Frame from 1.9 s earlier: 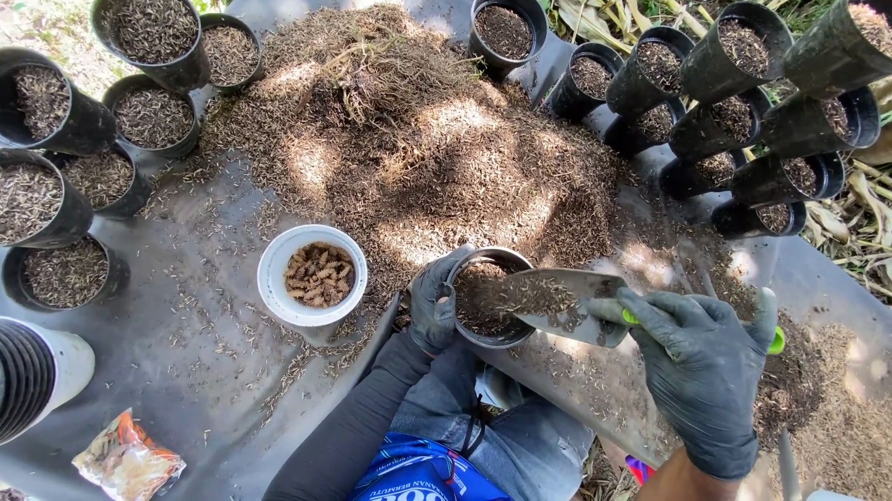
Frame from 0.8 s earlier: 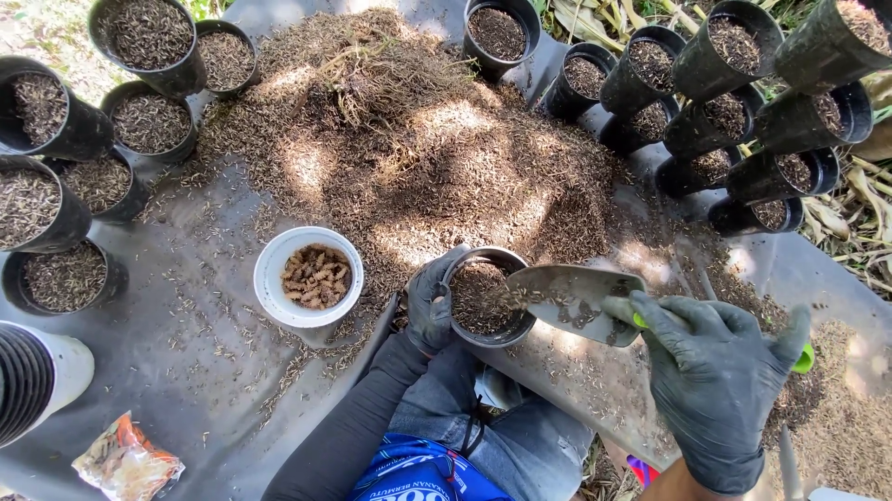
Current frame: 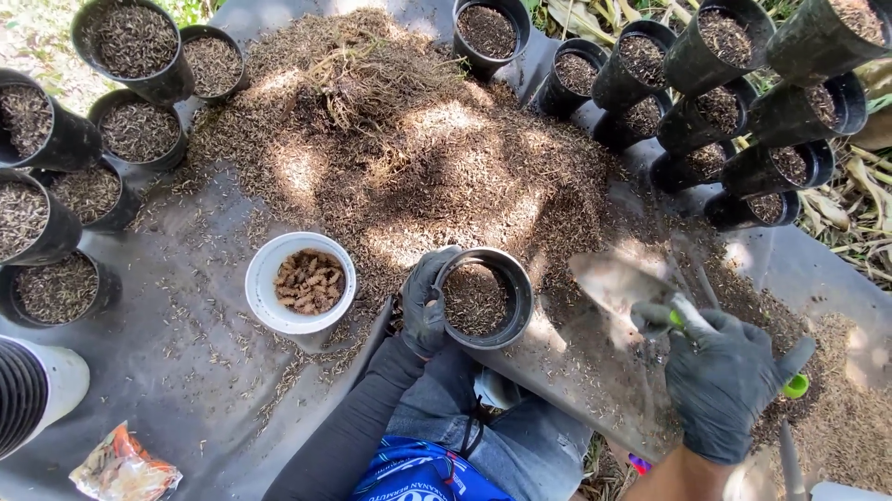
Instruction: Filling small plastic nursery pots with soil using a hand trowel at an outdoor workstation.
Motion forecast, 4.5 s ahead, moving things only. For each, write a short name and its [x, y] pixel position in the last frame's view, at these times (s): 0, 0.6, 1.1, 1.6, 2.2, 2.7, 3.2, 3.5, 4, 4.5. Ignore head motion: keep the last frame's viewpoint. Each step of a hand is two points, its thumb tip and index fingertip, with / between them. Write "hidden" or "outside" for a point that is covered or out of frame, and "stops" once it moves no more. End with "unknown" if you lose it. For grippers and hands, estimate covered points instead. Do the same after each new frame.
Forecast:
metal hand trowel with green handle: [655, 305] [619, 300] [590, 308] [576, 306] [588, 309] [623, 316] [674, 302] [617, 288] [625, 296] [592, 313]
right hand: [667, 310]/[700, 338] [636, 324]/[650, 306] [617, 318]/[612, 292] [604, 311]/[592, 290] [609, 315]/[604, 293] [650, 318]/[643, 302] [707, 304]/[709, 319] [632, 302]/[635, 290] [635, 313]/[648, 298] [619, 313]/[609, 294]

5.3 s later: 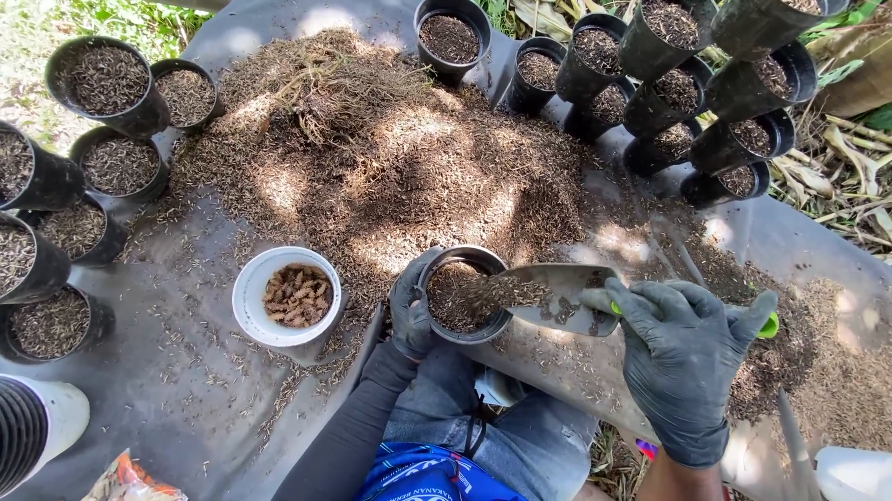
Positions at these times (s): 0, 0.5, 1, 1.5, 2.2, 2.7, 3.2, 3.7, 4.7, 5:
metal hand trowel with green handle: [596, 302] [594, 292] [641, 288] [609, 295] [566, 293] [567, 300] [598, 295] [654, 279] [605, 286] [576, 289]
left hand: [426, 301]/[436, 255] [435, 295]/[435, 254] [422, 308]/[435, 254] [410, 310]/[426, 255] [426, 323]/[437, 256] [429, 297]/[434, 254] [436, 293]/[434, 255] [429, 302]/[435, 254] [415, 310]/[428, 254] [421, 301]/[430, 253]
right hand: [626, 311]/[607, 282] [627, 299]/[610, 276] [737, 311]/[678, 333] [616, 311]/[625, 292] [592, 295]/[588, 278] [596, 300]/[579, 280] [635, 308]/[610, 282] [772, 322]/[704, 312] [614, 295]/[622, 274] [603, 296]/[597, 277]

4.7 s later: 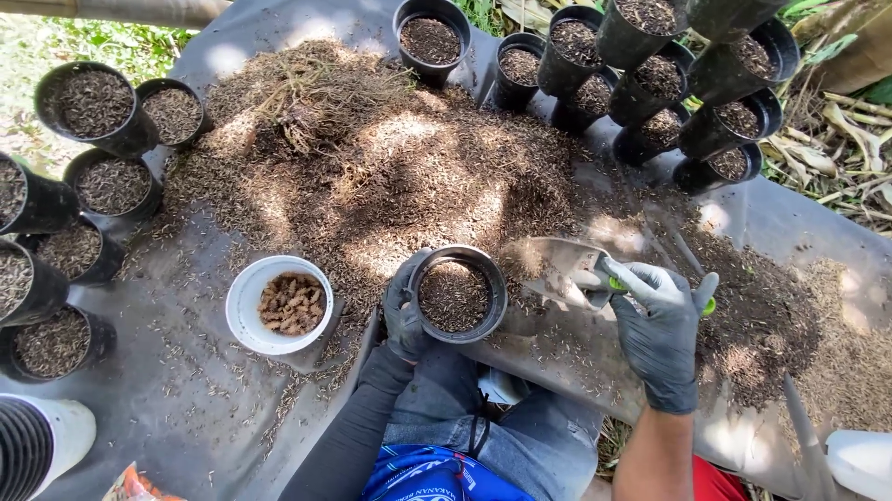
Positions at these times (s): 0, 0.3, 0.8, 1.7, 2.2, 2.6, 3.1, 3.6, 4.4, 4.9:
metal hand trowel with green handle: [594, 277] [565, 282] [544, 283] [592, 281] [565, 270] [649, 249] [606, 262] [583, 268] [555, 279] [574, 278]
left hand: [406, 311]/[417, 255] [412, 302]/[420, 254] [426, 283]/[422, 253] [417, 297]/[421, 255] [412, 299]/[419, 254] [420, 295]/[419, 253] [413, 290]/[424, 256] [412, 304]/[418, 254] [414, 300]/[421, 255] [402, 314]/[401, 247]
right hand: [604, 285]/[610, 263] [593, 287]/[584, 268] [570, 273]/[557, 259] [624, 292]/[606, 264] [607, 281]/[570, 258] [686, 260]/[682, 249] [619, 263]/[617, 256] [597, 279]/[603, 254] [587, 290]/[553, 267] [601, 269]/[597, 255]

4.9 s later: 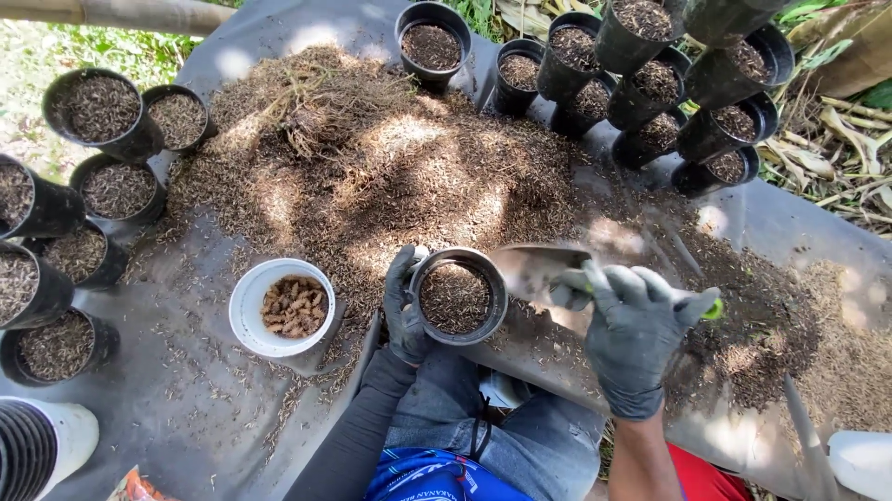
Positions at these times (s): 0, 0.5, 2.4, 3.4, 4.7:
metal hand trowel with green handle: [577, 278] [639, 294] [663, 275] [575, 282] [662, 264]
left hand: [405, 314]/[404, 247] [400, 323]/[405, 257] [422, 302]/[427, 260] [423, 297]/[426, 256] [429, 290]/[428, 255]
right hand: [603, 269]/[599, 256] [754, 330]/[671, 311] [662, 266]/[675, 281] [598, 276]/[582, 268] [706, 266]/[747, 278]

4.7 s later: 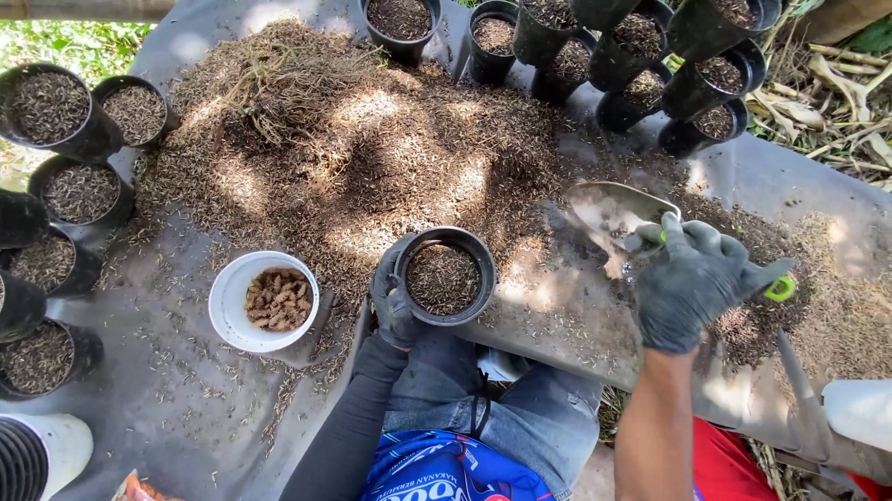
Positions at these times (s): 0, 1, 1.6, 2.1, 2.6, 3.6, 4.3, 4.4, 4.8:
metal hand trowel with green handle: [648, 231] [553, 256] [545, 245] [601, 251] [580, 269] [544, 259] [540, 262] [542, 259] [525, 266]
left hand: [412, 276]/[409, 241] [407, 283]/[408, 242] [407, 281]/[405, 244] [401, 293]/[405, 243] [389, 293]/[400, 244] [400, 284]/[408, 242] [401, 288]/[405, 244] [401, 291]/[403, 246] [404, 277]/[398, 246]
right hand: [693, 230]/[734, 239] [579, 251]/[567, 231] [586, 250]/[547, 226] [628, 255]/[610, 235] [612, 270]/[599, 273] [566, 252]/[559, 235] [585, 276]/[543, 246] [585, 277]/[545, 246] [563, 271]/[525, 247]

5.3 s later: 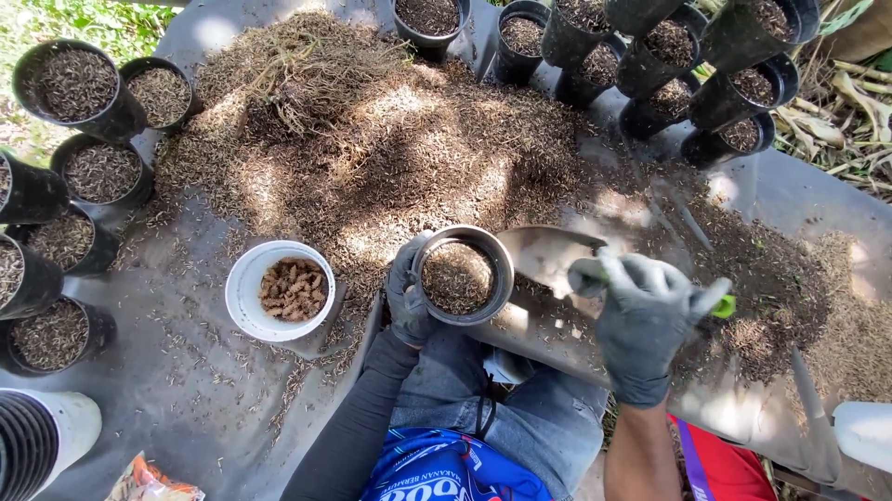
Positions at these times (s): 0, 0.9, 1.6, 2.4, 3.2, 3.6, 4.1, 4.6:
metal hand trowel with green handle: [587, 267] [608, 282] [563, 257] [587, 265] [652, 257] [598, 270] [573, 261] [548, 257]
left hand: [422, 280]/[420, 237] [401, 292]/[417, 239] [420, 280]/[425, 237] [428, 281]/[423, 241] [424, 282]/[425, 237] [413, 289]/[424, 236] [410, 292]/[422, 239] [419, 280]/[427, 238]
right hand: [593, 273]/[598, 248] [623, 290]/[630, 280] [594, 258]/[587, 237] [620, 278]/[597, 246] [773, 298]/[736, 261] [614, 280]/[624, 266] [596, 272]/[594, 245] [565, 256]/[556, 233]

